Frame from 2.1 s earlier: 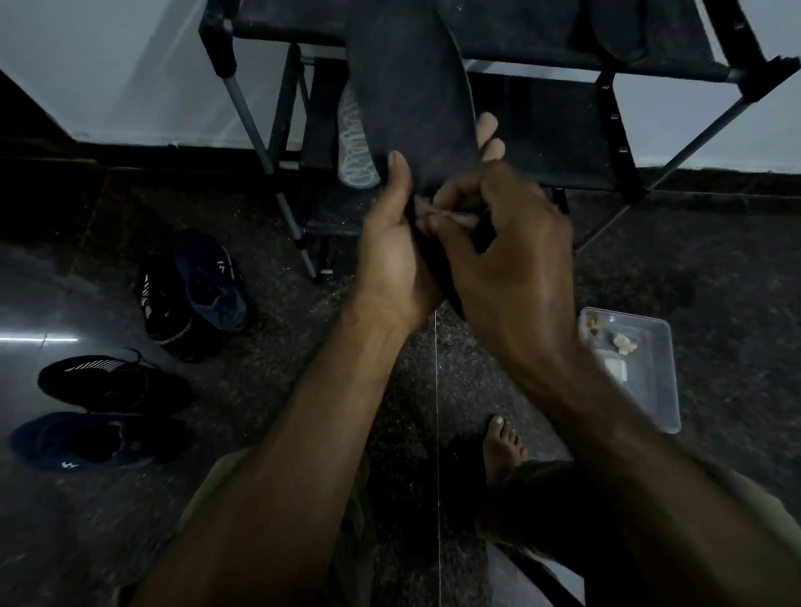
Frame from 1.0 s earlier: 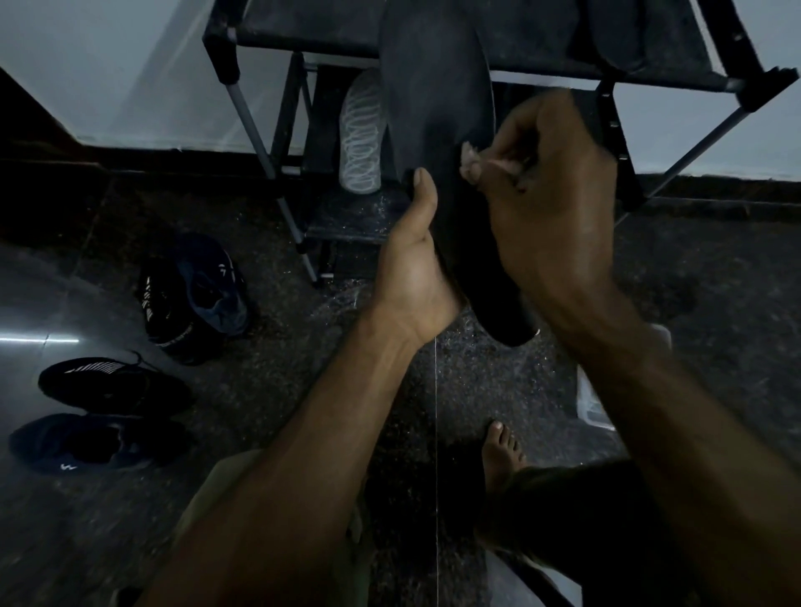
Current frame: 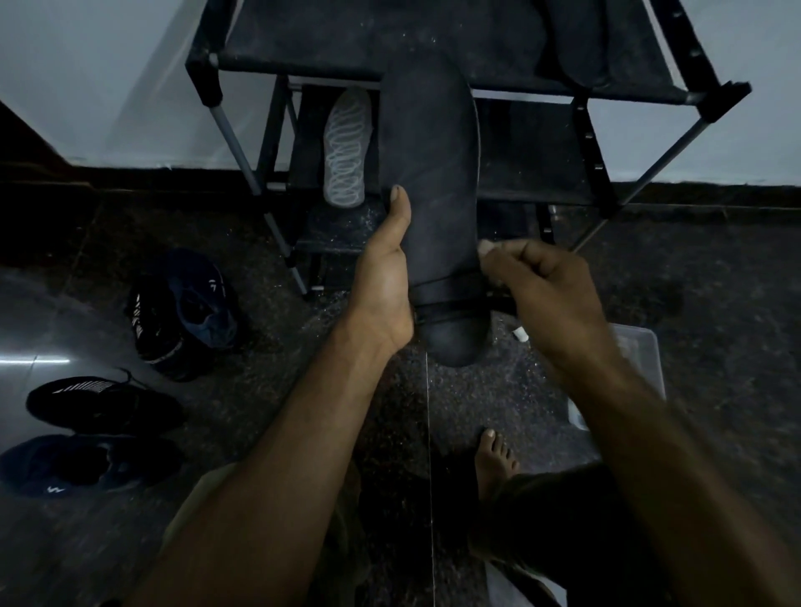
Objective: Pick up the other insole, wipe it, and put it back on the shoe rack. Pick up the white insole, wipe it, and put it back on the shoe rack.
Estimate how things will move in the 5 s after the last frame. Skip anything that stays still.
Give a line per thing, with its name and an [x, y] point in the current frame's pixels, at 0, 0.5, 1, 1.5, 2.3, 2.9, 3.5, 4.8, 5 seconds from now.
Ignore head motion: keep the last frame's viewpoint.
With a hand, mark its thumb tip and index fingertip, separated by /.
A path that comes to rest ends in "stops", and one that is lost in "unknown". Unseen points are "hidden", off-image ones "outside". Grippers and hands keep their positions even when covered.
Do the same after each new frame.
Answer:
black insole: [434, 207] [468, 226] [502, 11] [506, 4] [505, 22] stops
insole with white scribbles: hidden [409, 149] [409, 149] [409, 149] [409, 149] [409, 149] [409, 149] [405, 202] [398, 223]
small crumpled wipe: [486, 248] hidden hidden hidden hidden [541, 111] hidden hidden hidden
left hand: [403, 190]/[455, 201] [444, 191]/[468, 192] outside outside [482, 12]/[479, 14] outside/[465, 5] [394, 194]/[400, 214] [355, 162]/[419, 182] [326, 145]/[406, 152]
right hand: [483, 244]/[474, 264] [507, 254]/[499, 282] [538, 92]/[535, 127] [537, 53]/[533, 84] [538, 67]/[536, 92] [561, 62]/[542, 104] [457, 196]/[454, 216] [441, 255]/[443, 279] [454, 317]/[450, 345]

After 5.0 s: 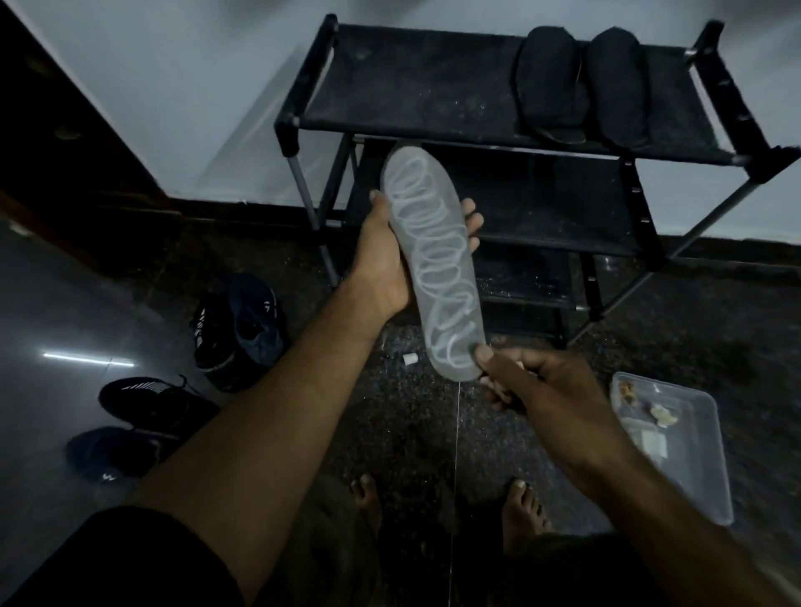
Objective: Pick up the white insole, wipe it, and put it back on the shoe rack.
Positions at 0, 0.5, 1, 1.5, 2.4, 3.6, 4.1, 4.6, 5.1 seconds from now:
insole with white scribbles: [436, 263] [446, 403] [438, 380] [434, 378] [427, 363] [433, 384] [429, 380] [430, 380] [437, 384]
small crumpled wipe: hidden [499, 324] [414, 306] [404, 316] [411, 320] [394, 258] [399, 245] [425, 231] [444, 230]
left hand: [378, 192]/[449, 201] [393, 304]/[451, 304] [392, 278]/[457, 283] [378, 271]/[466, 277] [373, 263]/[463, 261] [386, 266]/[449, 274] [375, 261]/[447, 261] [390, 261]/[461, 261] [387, 261]/[465, 267]
right hand: [480, 352]/[474, 379] [486, 323]/[492, 297] [410, 304]/[404, 287] [420, 312]/[409, 319] [419, 316]/[410, 325] [410, 247]/[406, 248] [401, 228]/[400, 231] [430, 209]/[428, 224] [448, 215]/[449, 222]

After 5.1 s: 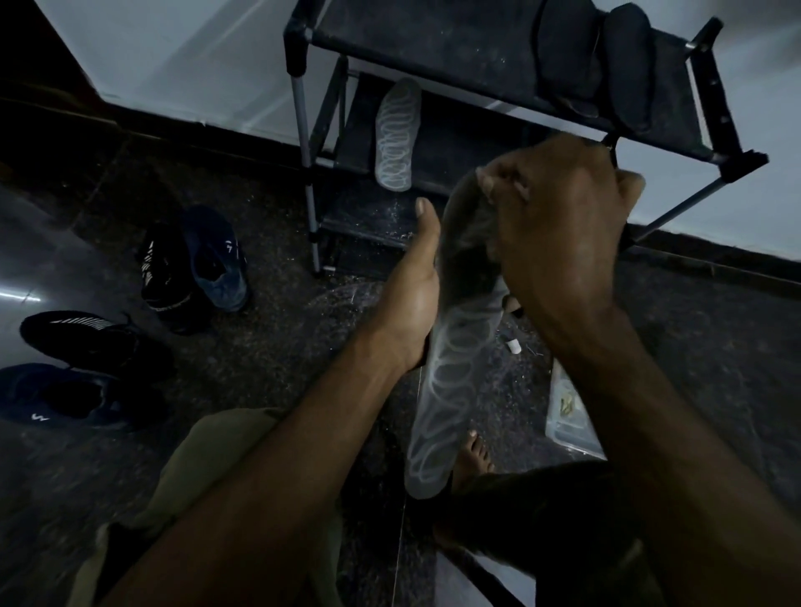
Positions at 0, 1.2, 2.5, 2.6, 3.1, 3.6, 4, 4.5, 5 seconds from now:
insole with white scribbles: [463, 330] [466, 322] [460, 317] [454, 315] [462, 309] [456, 316] [461, 319] [464, 325] [466, 334]
small crumpled wipe: [486, 181] [483, 177] [479, 229] [464, 226] [467, 179] [452, 202] [451, 190] [448, 188] [457, 187]
left hand: [420, 206]/[500, 221] [424, 201]/[507, 208] [417, 199]/[494, 212] [411, 202]/[495, 213] [420, 203]/[494, 205] [421, 206]/[492, 207] [433, 209]/[500, 210] [436, 212]/[505, 212] [426, 212]/[504, 216]
right hand: [497, 167]/[488, 175] [494, 161]/[494, 148] [495, 205]/[494, 203] [471, 219]/[478, 204] [474, 180]/[472, 176] [466, 203]/[463, 203] [468, 193]/[463, 187] [467, 192]/[465, 189] [474, 181]/[469, 188]

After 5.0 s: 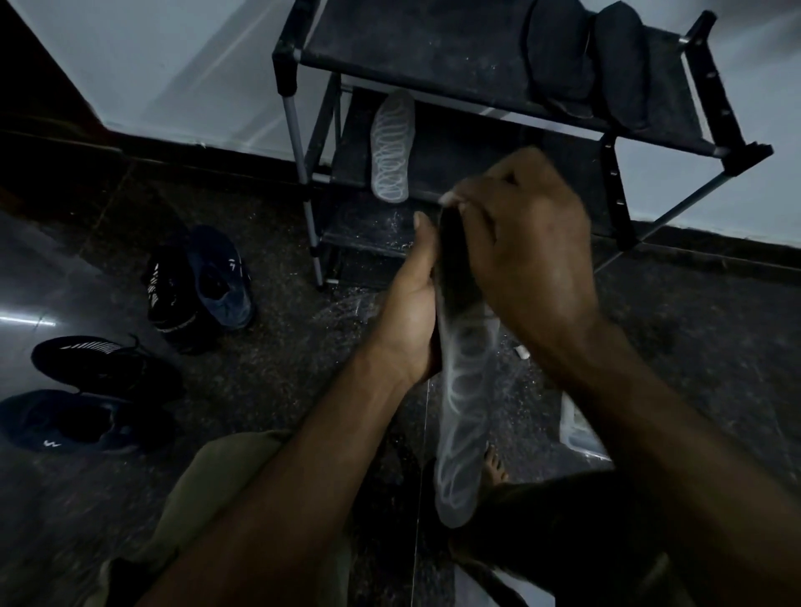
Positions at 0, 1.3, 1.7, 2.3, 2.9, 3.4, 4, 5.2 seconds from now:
insole with white scribbles: [467, 348] [462, 333] [458, 338] [454, 330] [472, 332] [464, 318] [456, 324] [433, 301]
small crumpled wipe: [449, 199] [459, 230] [457, 251] [453, 279] [442, 209] [456, 219] [456, 224] [425, 297]
left hand: [420, 225]/[500, 226] [420, 216]/[492, 225] [410, 216]/[481, 219] [404, 217]/[473, 211] [414, 217]/[487, 221] [400, 208]/[478, 204] [393, 207]/[461, 209] [375, 202]/[446, 185]
right hand: [466, 192]/[462, 199] [471, 226]/[471, 223] [475, 248]/[471, 243] [462, 280]/[470, 283] [457, 205]/[459, 213] [463, 221]/[466, 225] [473, 217]/[470, 222] [436, 300]/[435, 292]

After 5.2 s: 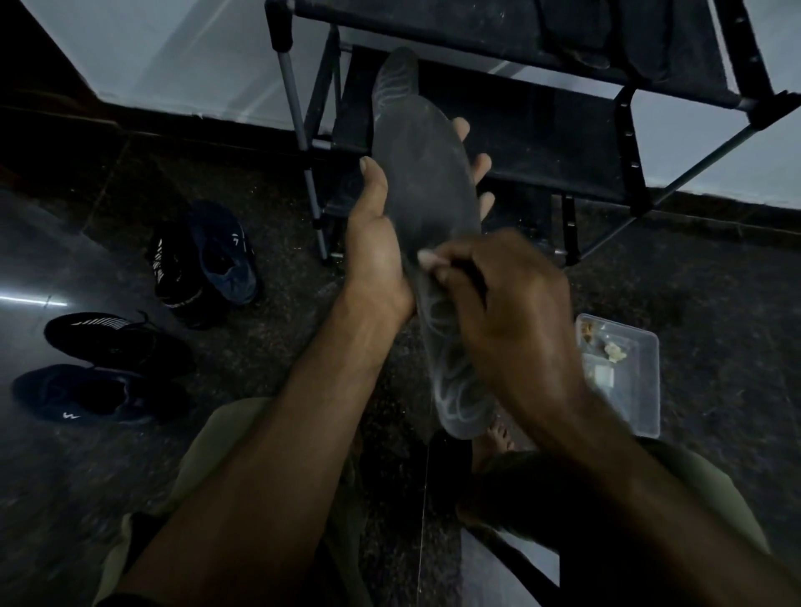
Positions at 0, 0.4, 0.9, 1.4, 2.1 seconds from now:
small crumpled wipe: [431, 259] [420, 276] [419, 278] [425, 273] [420, 242]
left hand: [377, 161]/[452, 141] [385, 164]/[461, 145] [391, 163]/[469, 147] [394, 159]/[478, 148] [395, 162]/[474, 155]
right hand: [442, 262]/[440, 254] [436, 278]/[430, 269] [428, 282]/[425, 269] [434, 274]/[430, 266] [433, 249]/[425, 236]

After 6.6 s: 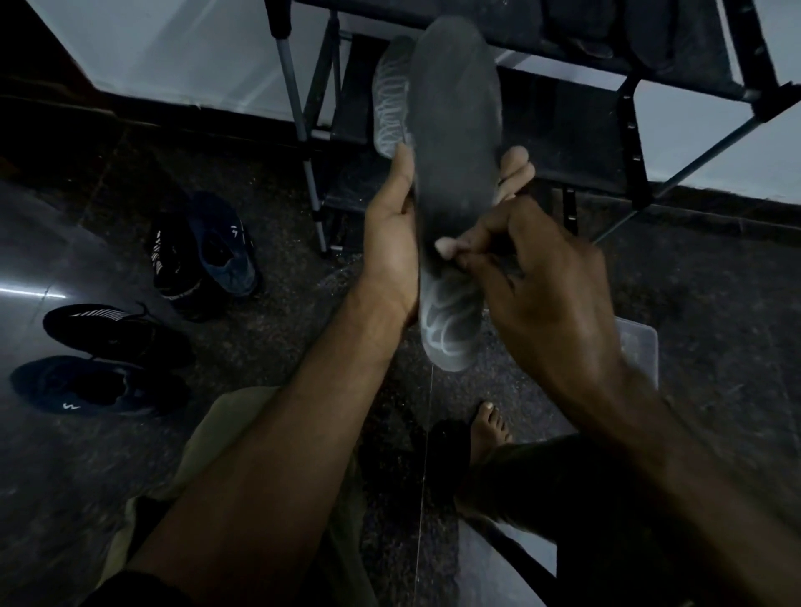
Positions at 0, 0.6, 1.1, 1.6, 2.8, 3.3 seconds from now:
insole with white scribbles: [453, 192] [454, 186] [458, 187] [460, 197] hidden [444, 132]
small crumpled wipe: [448, 248] [474, 204] [474, 209] [465, 188] [471, 237] [468, 212]
left hand: [422, 148]/[478, 187] [415, 156]/[495, 162] [417, 157]/[503, 173] [423, 160]/[494, 193] unknown
right hand: [468, 247]/[475, 238] [493, 198]/[500, 208] [495, 205]/[502, 216] [482, 188]/[489, 197] [473, 247]/[494, 242] [474, 216]/[488, 203]

